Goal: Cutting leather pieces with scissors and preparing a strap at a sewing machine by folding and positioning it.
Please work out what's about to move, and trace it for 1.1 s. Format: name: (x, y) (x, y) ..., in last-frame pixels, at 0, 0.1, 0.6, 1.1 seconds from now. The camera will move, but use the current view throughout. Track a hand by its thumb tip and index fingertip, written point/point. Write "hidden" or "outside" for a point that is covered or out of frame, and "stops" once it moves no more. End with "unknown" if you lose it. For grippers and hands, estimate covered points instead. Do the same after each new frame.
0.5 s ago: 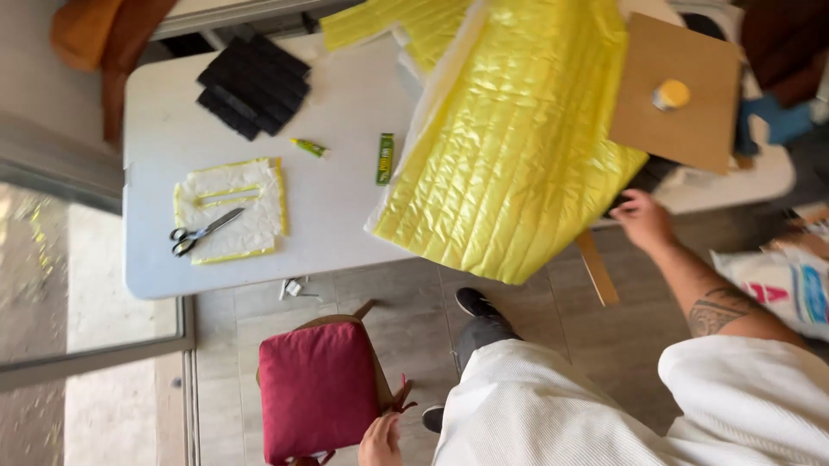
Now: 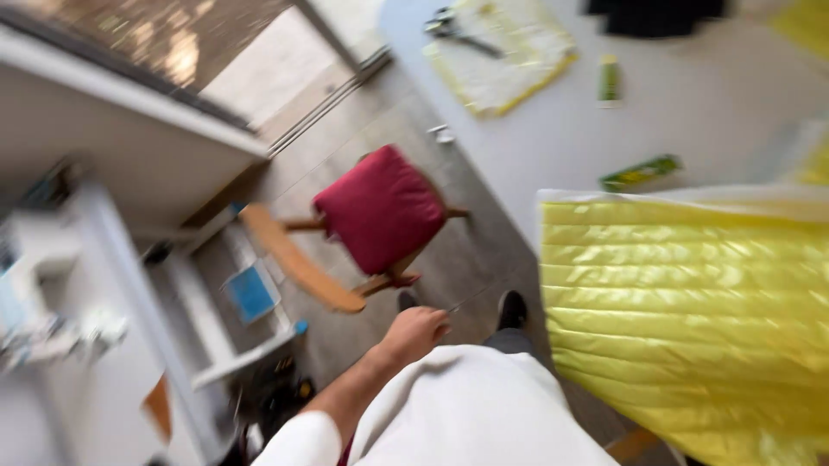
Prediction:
small jar with yellow lid: (759, 396) (726, 372) (576, 265) (218, 455)
left hand: (449, 329)/(442, 325) (449, 331)/(443, 327) (459, 323)/(458, 304) (257, 421)/(251, 399)

